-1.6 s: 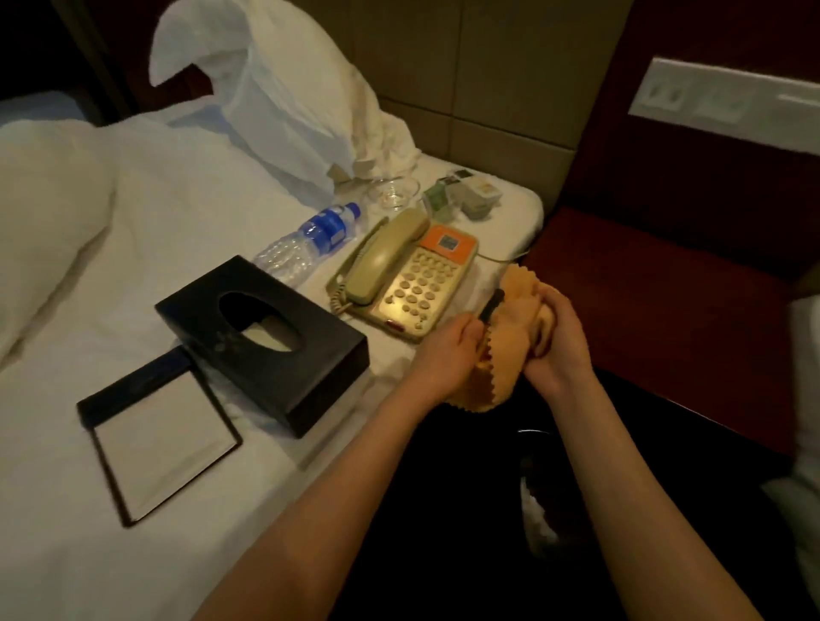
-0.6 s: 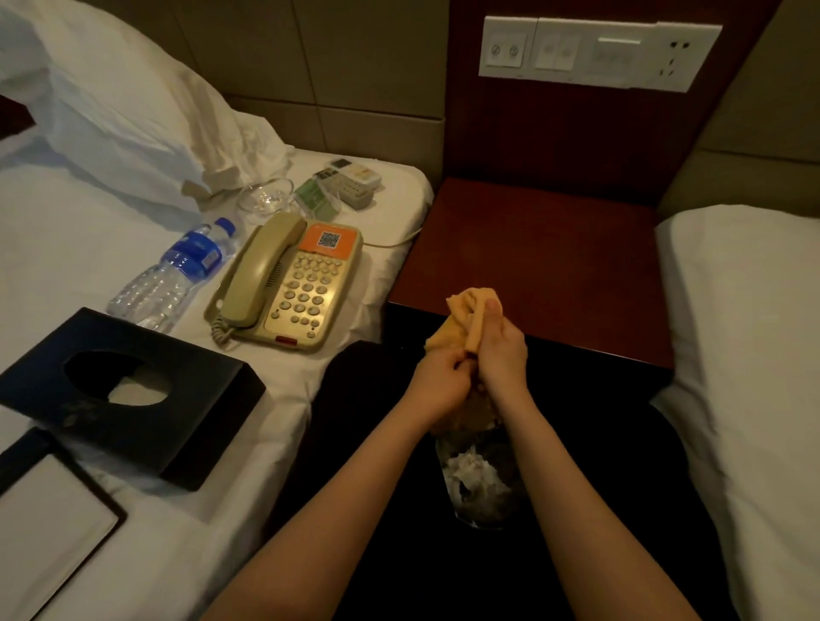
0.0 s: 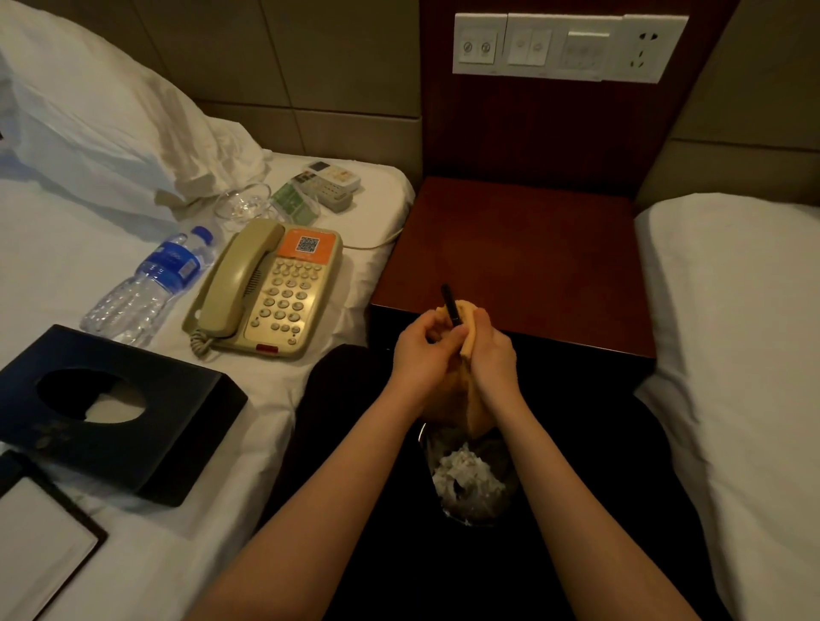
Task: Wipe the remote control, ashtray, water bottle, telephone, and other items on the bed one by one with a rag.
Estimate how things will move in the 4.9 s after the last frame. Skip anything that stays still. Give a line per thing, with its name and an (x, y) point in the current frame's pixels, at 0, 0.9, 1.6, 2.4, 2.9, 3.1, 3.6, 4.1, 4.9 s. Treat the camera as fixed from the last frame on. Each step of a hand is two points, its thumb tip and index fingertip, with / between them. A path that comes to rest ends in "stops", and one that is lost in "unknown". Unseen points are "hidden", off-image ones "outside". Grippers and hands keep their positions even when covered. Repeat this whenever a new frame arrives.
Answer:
orange cleaning cloth: (464, 365) (237, 338) (105, 466) (281, 346) (411, 315) (433, 314) (472, 329) (477, 295) (499, 288)
black pen: (454, 320) (181, 345) (47, 528) (49, 526) (49, 526) (49, 526) (49, 526) hidden hidden
left hand: (462, 323)/(463, 326) (169, 324)/(178, 331) (38, 495)/outside (260, 281)/(291, 292) (397, 261)/(390, 248) (423, 269)/(417, 246) (418, 280)/(404, 265) (410, 281)/(399, 255) (399, 273)/(396, 266)
right hand: (480, 304)/(450, 332) (237, 275)/(231, 316) (71, 400)/(80, 438) (305, 250)/(277, 273) (471, 260)/(430, 284) (489, 261)/(467, 284) (532, 274)/(523, 284) (568, 261)/(567, 269) (592, 256)/(596, 248)

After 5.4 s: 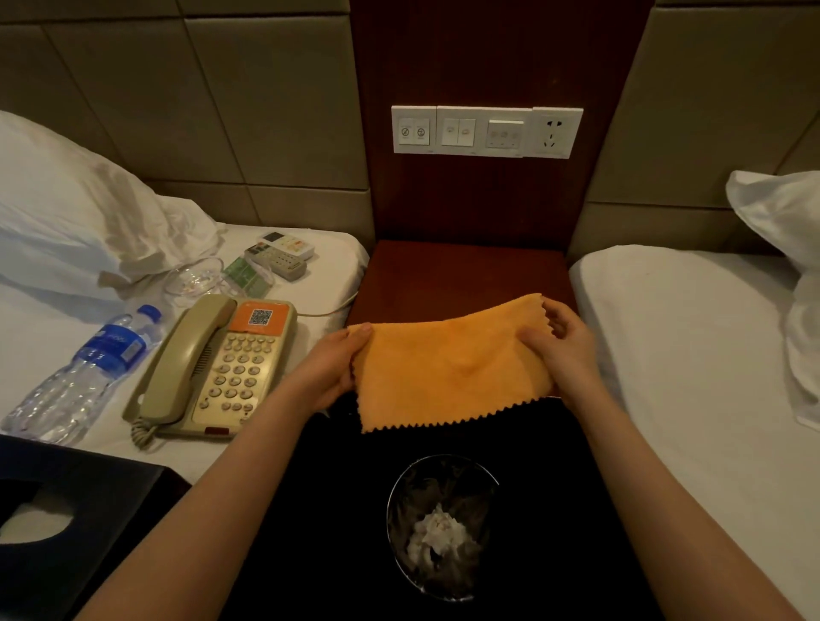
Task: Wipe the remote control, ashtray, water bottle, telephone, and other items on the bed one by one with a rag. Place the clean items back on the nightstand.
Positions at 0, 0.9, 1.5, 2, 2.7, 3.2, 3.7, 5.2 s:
orange cleaning cloth: (451, 368) (449, 356) (542, 344) (698, 374) (751, 400) (746, 398) hidden hidden
beige corded telephone: (215, 366) (215, 366) (215, 366) (215, 366) (215, 366) (215, 366) (215, 366) (259, 364)
left hand: (371, 327)/(381, 334) (449, 332)/(450, 337) (519, 310)/(519, 314) (638, 366)/(649, 354) (692, 379)/(681, 346) (509, 286)/(506, 267) (292, 293)/(291, 282) (192, 386)/(196, 394)
right hand: (521, 324)/(532, 296) (445, 344)/(451, 340) (541, 349)/(548, 339) (704, 385)/(719, 376) (775, 410)/outside (550, 311)/(565, 291) (335, 325)/(346, 309) (301, 382)/(299, 377)

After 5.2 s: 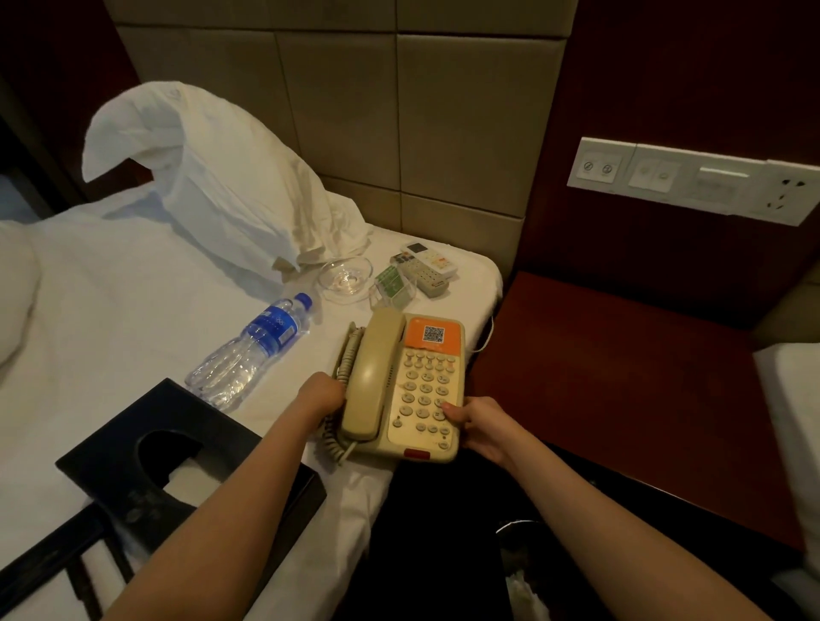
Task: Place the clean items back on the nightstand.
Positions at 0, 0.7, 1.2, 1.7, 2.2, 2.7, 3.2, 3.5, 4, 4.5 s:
beige corded telephone: (401, 384) (535, 314) (565, 287) (574, 301) (565, 309) (564, 303) (559, 308) (556, 302) stops
left hand: (335, 387)/(333, 394) (476, 303)/(474, 316) (503, 290)/(529, 301) (532, 287)/(544, 294) (503, 263)/(511, 261) (507, 276)/(507, 272) (498, 247)/(501, 250) (501, 254)/(496, 251) (502, 273)/(503, 274) (510, 286)/(508, 294)
right hand: (438, 415)/(432, 406) (576, 335)/(567, 332) (604, 312)/(596, 303) (615, 317)/(604, 311) (606, 322)/(593, 318) (601, 321)/(593, 312) (598, 322)/(589, 316) (594, 319)/(594, 310) (596, 316)/(601, 311) (617, 315)/(599, 319)

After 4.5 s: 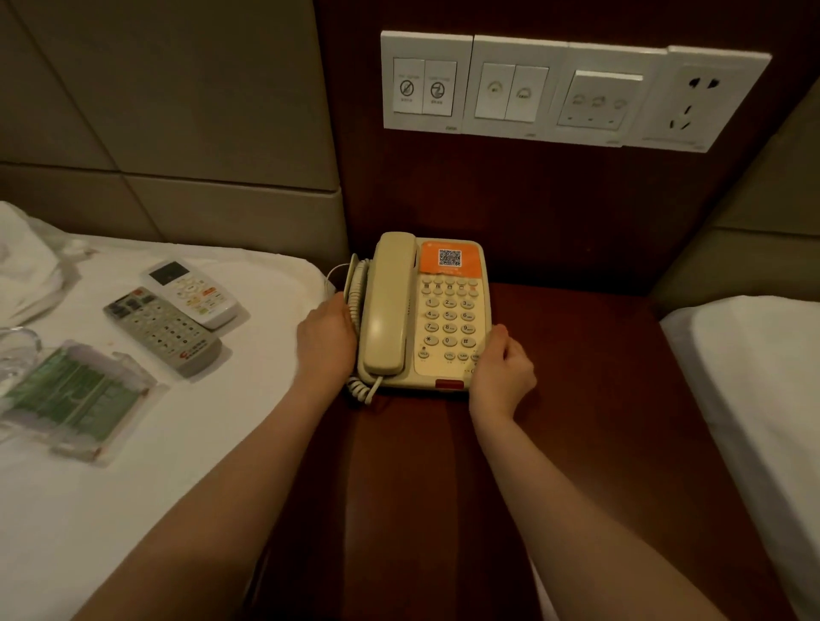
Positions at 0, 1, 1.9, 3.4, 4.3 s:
black tissue box: hidden hidden hidden outside (501, 352)
left hand: (342, 306)/(344, 317) (266, 366)/(282, 338) unknown
right hand: (501, 325)/(478, 334) (458, 343)/(451, 314) unknown

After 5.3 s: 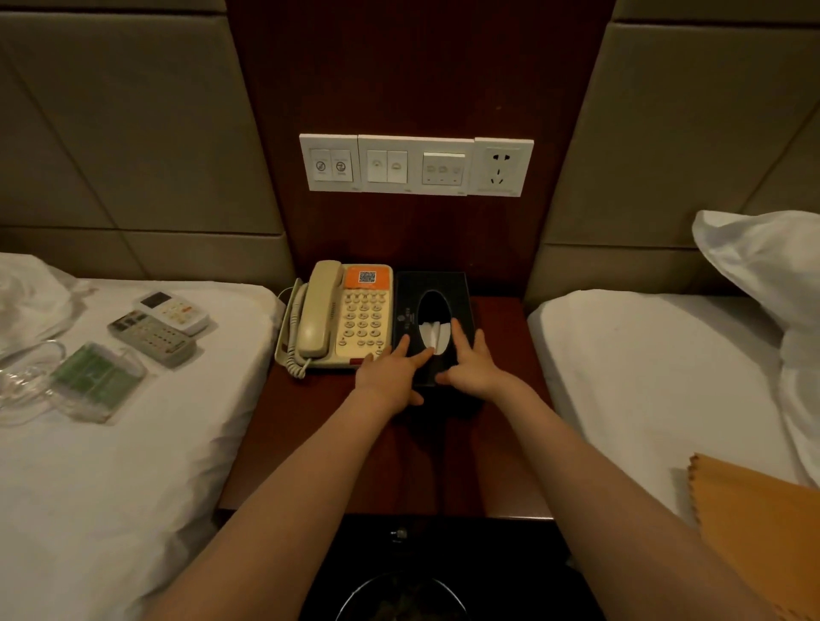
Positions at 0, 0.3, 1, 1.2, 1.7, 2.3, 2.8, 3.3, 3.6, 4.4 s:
black pen: hidden hidden hidden hidden hidden outside outside outside outside (342, 427)
notepad in black holder: hidden hidden hidden hidden hidden hidden hidden outside outside (390, 402)
left hand: (416, 397)/(431, 342) (410, 377)/(428, 325) (368, 380)/(377, 325) (322, 395)/(327, 352) (20, 614)/(44, 553) outside outside outside outside (338, 361)/(341, 382)
right hand: (432, 375)/(453, 320) (454, 379)/(437, 325) (441, 375)/(425, 314) (387, 386)/(369, 332) (130, 533)/(115, 508) outside outside outside outside (448, 411)/(442, 418)

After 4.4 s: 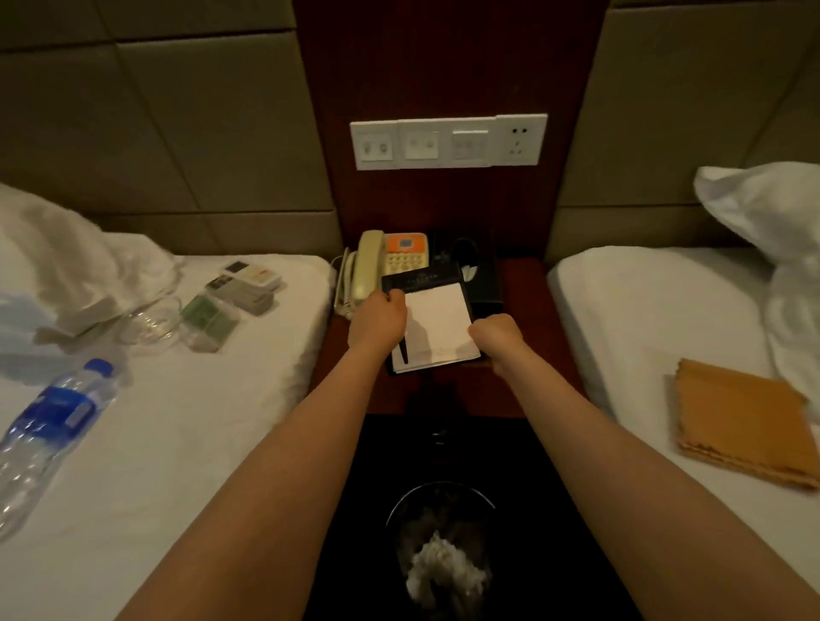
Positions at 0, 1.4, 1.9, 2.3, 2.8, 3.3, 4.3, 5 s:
black pen: (398, 333) hidden (516, 282) (513, 286) (516, 290) (510, 294) stops
notepad in black holder: (432, 320) (532, 288) (523, 284) (520, 290) (526, 298) stops
water bottle with blue label: (45, 438) (45, 438) (45, 438) (45, 438) (45, 438) (45, 438) (45, 438) (79, 435)
left hand: (392, 290)/(393, 310) (513, 283)/(522, 278) (518, 284)/(522, 283) (514, 289)/(516, 289) (510, 267)/(516, 260) (366, 285)/(373, 277) (61, 429)/(13, 425) (77, 467)/(13, 471)
right hand: (476, 333)/(472, 337) (558, 300)/(555, 303) (560, 287)/(553, 301) (552, 345)/(551, 325) (552, 273)/(548, 289) (407, 283)/(403, 282) (113, 420)/(109, 423) (103, 447)/(101, 455)

